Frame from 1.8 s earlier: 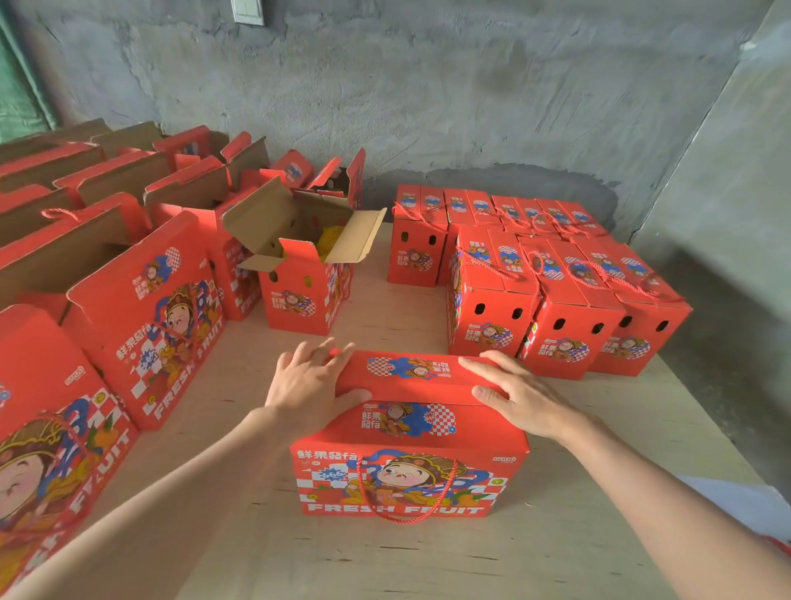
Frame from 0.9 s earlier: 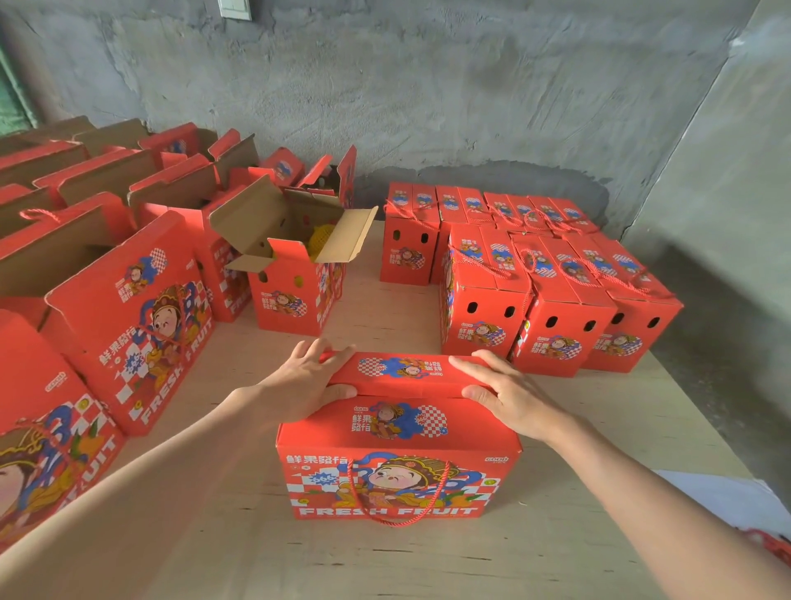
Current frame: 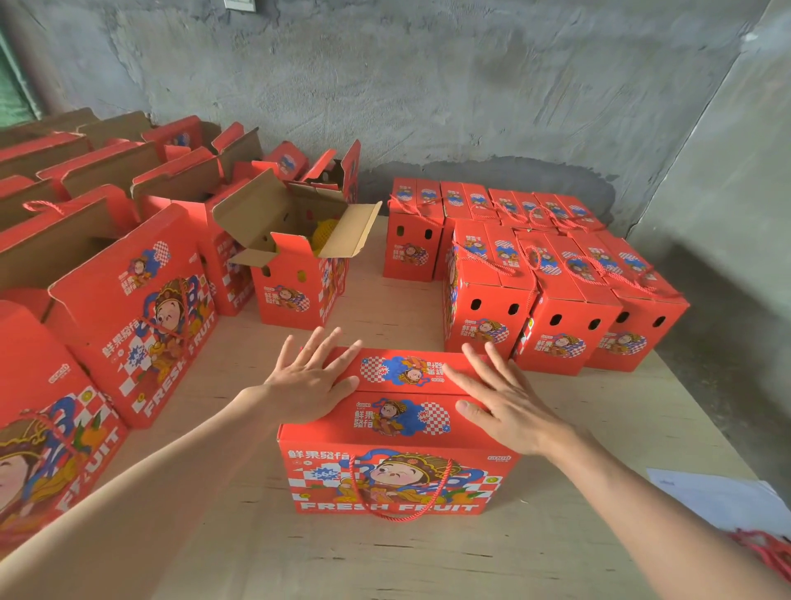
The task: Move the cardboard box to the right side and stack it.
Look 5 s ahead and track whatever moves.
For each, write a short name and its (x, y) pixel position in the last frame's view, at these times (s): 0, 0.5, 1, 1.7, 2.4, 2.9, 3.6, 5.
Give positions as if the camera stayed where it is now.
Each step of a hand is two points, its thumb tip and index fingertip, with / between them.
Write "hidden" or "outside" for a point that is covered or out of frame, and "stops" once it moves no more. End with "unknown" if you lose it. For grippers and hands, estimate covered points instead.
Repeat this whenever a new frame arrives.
red cardboard fruit box with rope handles: (398, 435) (401, 430) (385, 404) (412, 405) (409, 411) (410, 409) (407, 415) (421, 385)
left hand: (356, 373)/(360, 336) (349, 400)/(335, 360) (335, 343)/(342, 323) (408, 395)/(350, 338) (398, 385)/(383, 366) (351, 377)/(372, 391) (411, 376)/(367, 335) (376, 356)/(367, 316)
right hand: (457, 400)/(445, 360) (458, 405)/(447, 370) (438, 395)/(434, 364) (465, 448)/(450, 397) (438, 465)/(433, 417) (450, 373)/(445, 371) (409, 300)/(398, 307) (421, 153)/(419, 148)

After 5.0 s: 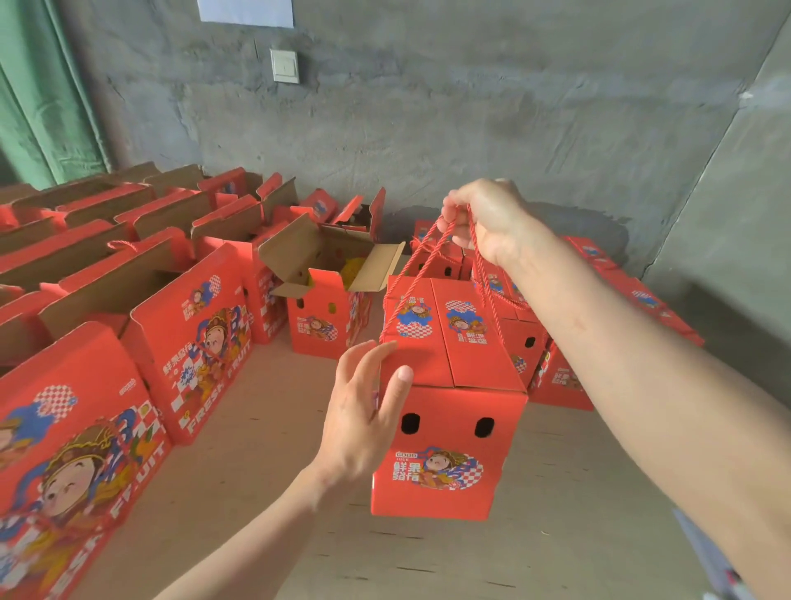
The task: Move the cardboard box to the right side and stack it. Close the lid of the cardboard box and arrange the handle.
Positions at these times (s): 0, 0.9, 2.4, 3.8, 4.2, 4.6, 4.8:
red cardboard fruit box with rope handles: (447, 396) (438, 391) (442, 303) (443, 293) stops
red cardboard fruit box with rope handles: (331, 292) (331, 292) (331, 292) hidden hidden hidden (418, 428)
left hand: (409, 370)/(399, 337) (391, 425)/(402, 417) (318, 351)/(320, 343) unknown
right hand: (446, 204)/(445, 200) (439, 469)/(407, 396) (411, 325)/(416, 291) unknown

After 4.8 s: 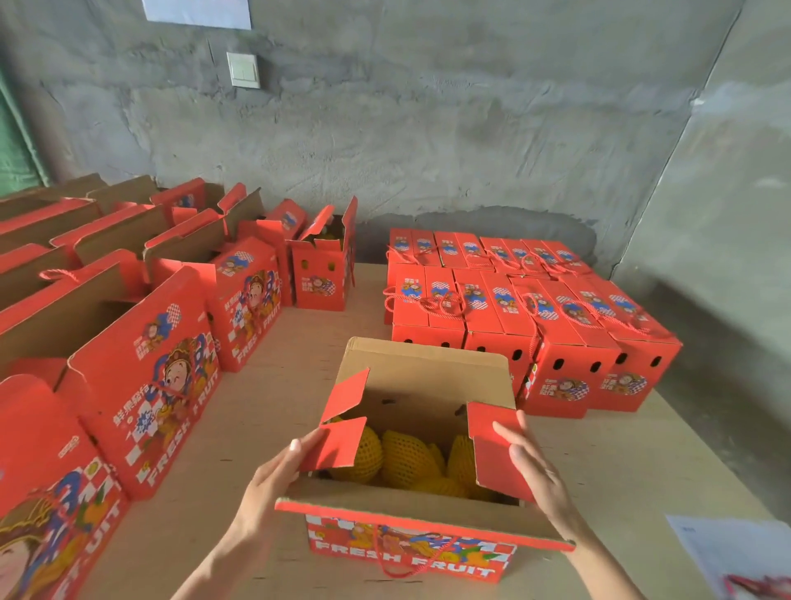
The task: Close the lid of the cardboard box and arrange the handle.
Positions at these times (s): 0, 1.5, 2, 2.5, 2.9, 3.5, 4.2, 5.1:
left hand: (307, 446)/(329, 431) (313, 434)/(318, 456) (330, 432)/(324, 413) (409, 451)/(383, 435) (410, 456)/(383, 433) (405, 499)/(394, 410) (387, 450)/(399, 419) (377, 427)/(389, 413)
right hand: (511, 441)/(501, 410) (513, 439)/(508, 406) (512, 446)/(501, 442) (509, 443)/(501, 444) (507, 443)/(503, 445) (507, 446)/(501, 441) (481, 457)/(473, 426) (471, 436)/(515, 385)

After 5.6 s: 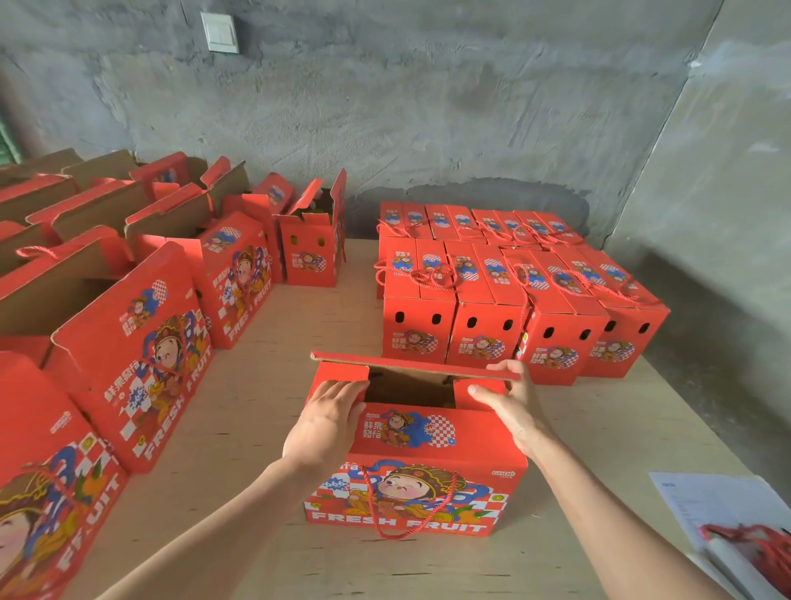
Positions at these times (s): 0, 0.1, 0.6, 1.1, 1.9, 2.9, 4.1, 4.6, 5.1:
red cardboard fruit box with rope handles: (412, 448) (411, 449) (412, 448) (406, 450) (406, 449) (407, 448) (410, 447) (408, 446) (398, 437)
left hand: (359, 393)/(364, 374) (359, 395)/(363, 383) (374, 401)/(363, 386) (394, 404)/(386, 352) (378, 400)/(387, 359) (357, 397)/(369, 350) (397, 403)/(410, 371) (396, 407)/(396, 371) (388, 408)/(384, 383)
right hand: (468, 390)/(489, 369) (466, 401)/(486, 375) (469, 404)/(462, 377) (468, 401)/(460, 367) (438, 396)/(421, 365) (451, 398)/(430, 374) (448, 408)/(432, 375) (460, 422)/(439, 395) (452, 404)/(443, 373)

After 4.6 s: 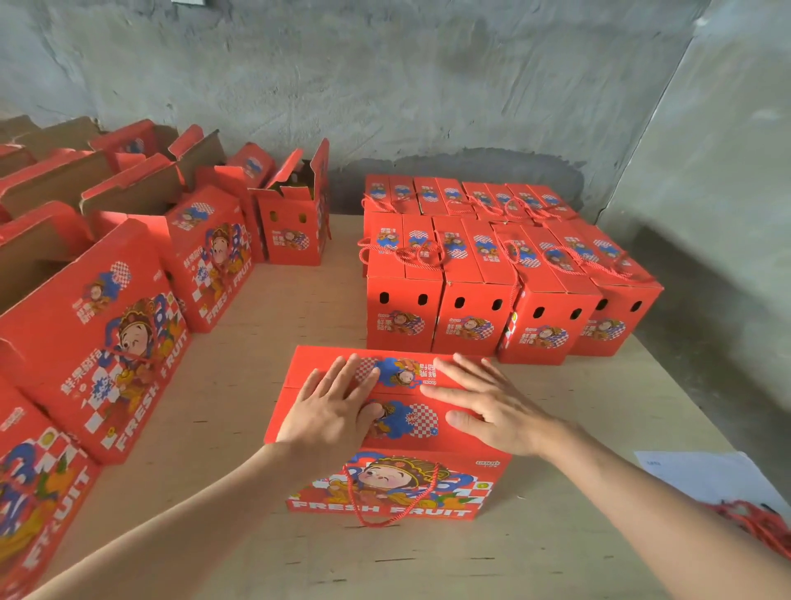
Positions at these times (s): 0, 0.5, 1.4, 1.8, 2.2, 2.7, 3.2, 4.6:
red cardboard fruit box with rope handles: (389, 435) (379, 427) (371, 448) (361, 455) (363, 459) (362, 465) (371, 432) (510, 370)
left hand: (376, 396)/(377, 357) (366, 398)/(364, 369) (297, 413)/(298, 473) (308, 424)/(315, 439) (301, 395)/(307, 386) (309, 298)/(312, 279) (314, 324)/(320, 318) (508, 323)/(464, 261)
right hand: (444, 410)/(422, 382) (436, 391)/(427, 358) (417, 387)/(399, 416) (370, 281)/(355, 296) (354, 299)/(338, 313) (337, 309)/(329, 309) (355, 189)/(354, 201) (535, 91)/(531, 91)

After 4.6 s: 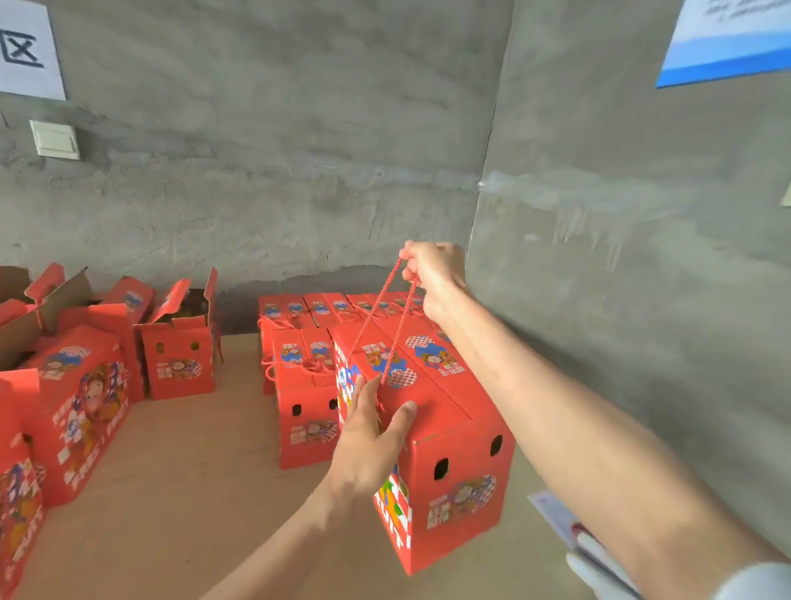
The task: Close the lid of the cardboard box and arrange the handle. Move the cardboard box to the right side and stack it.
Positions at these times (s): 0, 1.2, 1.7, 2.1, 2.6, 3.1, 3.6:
red cardboard fruit box with rope handles: (426, 433) (445, 294) (438, 288) (423, 280) stops
left hand: (417, 401)/(376, 362) (434, 296)/(436, 269) (415, 302)/(417, 291) (392, 355)/(397, 331) (403, 337)/(395, 331) (340, 396)/(347, 396) outside
right hand: (402, 254)/(400, 256) (450, 321)/(447, 295) (444, 323)/(433, 290) (433, 302)/(420, 275) (412, 341)/(415, 341) (410, 347)/(408, 350) outside

